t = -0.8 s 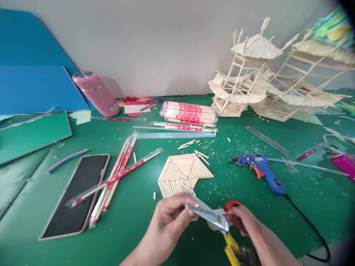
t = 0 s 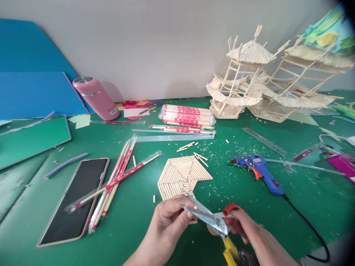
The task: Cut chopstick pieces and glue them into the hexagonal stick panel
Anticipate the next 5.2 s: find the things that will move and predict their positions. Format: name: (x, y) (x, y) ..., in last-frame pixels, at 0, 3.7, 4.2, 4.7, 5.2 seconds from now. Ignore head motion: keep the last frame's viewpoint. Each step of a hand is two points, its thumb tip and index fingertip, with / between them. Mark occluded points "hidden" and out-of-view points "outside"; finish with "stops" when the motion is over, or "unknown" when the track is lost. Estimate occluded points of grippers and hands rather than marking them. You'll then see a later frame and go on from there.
red-handled scissors: (219, 223) hidden (222, 226) (224, 229) (225, 230)
short chopstick piece: (184, 208) (186, 211) (190, 215) (189, 218) (189, 214)
left hand: (196, 212)/(201, 215) (196, 217)/(201, 220) (197, 218)/(199, 219) (199, 222)/(203, 223) (201, 224)/(203, 232)

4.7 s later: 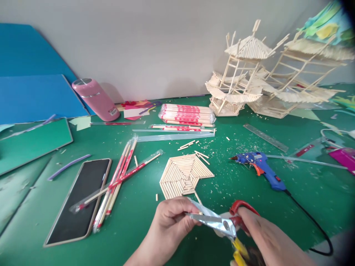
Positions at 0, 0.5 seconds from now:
left hand: (202, 219)/(205, 220) (204, 220)/(206, 229)
right hand: (239, 257)/(233, 214) (241, 250)/(234, 223)

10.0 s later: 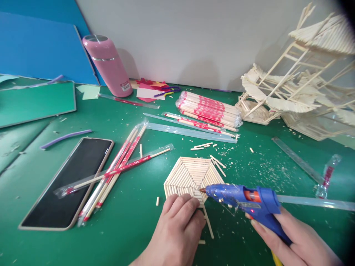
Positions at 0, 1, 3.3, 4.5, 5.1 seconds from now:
blue hot glue gun: (256, 202) hidden (268, 197) (282, 184) (282, 184)
left hand: (199, 220)/(207, 219) (200, 221)/(207, 219) (197, 221)/(208, 221) (209, 228)/(211, 230) (207, 224)/(217, 240)

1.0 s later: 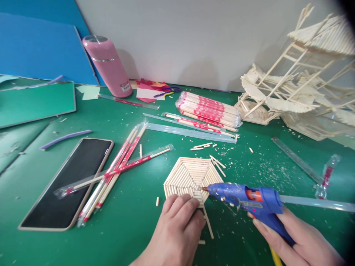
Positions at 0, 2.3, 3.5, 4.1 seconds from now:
blue hot glue gun: hidden (268, 197) (282, 183) (282, 183)
left hand: (200, 221)/(207, 219) (197, 221)/(208, 221) (209, 228)/(211, 230) (207, 224)/(217, 240)

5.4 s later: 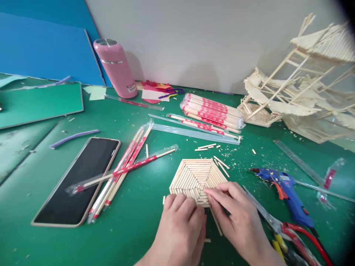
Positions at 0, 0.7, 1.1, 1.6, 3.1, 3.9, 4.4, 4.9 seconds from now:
short chopstick piece: (206, 191) (218, 193) (219, 194) (219, 191) (204, 188) stops
left hand: (200, 219)/(203, 225) (200, 218)/(205, 221) (204, 210)/(208, 197) (209, 208)/(211, 194) (205, 213)/(209, 202) stops
right hand: (214, 201)/(204, 191) (222, 198)/(219, 193) (226, 194)/(224, 199) (223, 197)/(220, 200) (209, 187)/(209, 193) stops

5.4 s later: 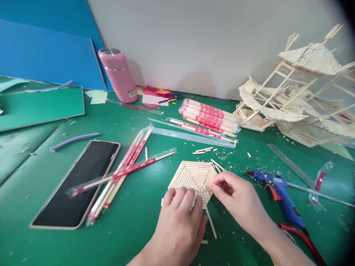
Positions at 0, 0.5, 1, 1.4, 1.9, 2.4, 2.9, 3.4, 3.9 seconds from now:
left hand: (201, 212)/(206, 206) (203, 212)/(206, 198) stops
right hand: (210, 186)/(210, 192) (212, 187)/(210, 191) (206, 189)/(202, 195) (205, 188)/(201, 193) (207, 187)/(205, 193) (207, 191)/(202, 193) (207, 192)/(204, 195) stops

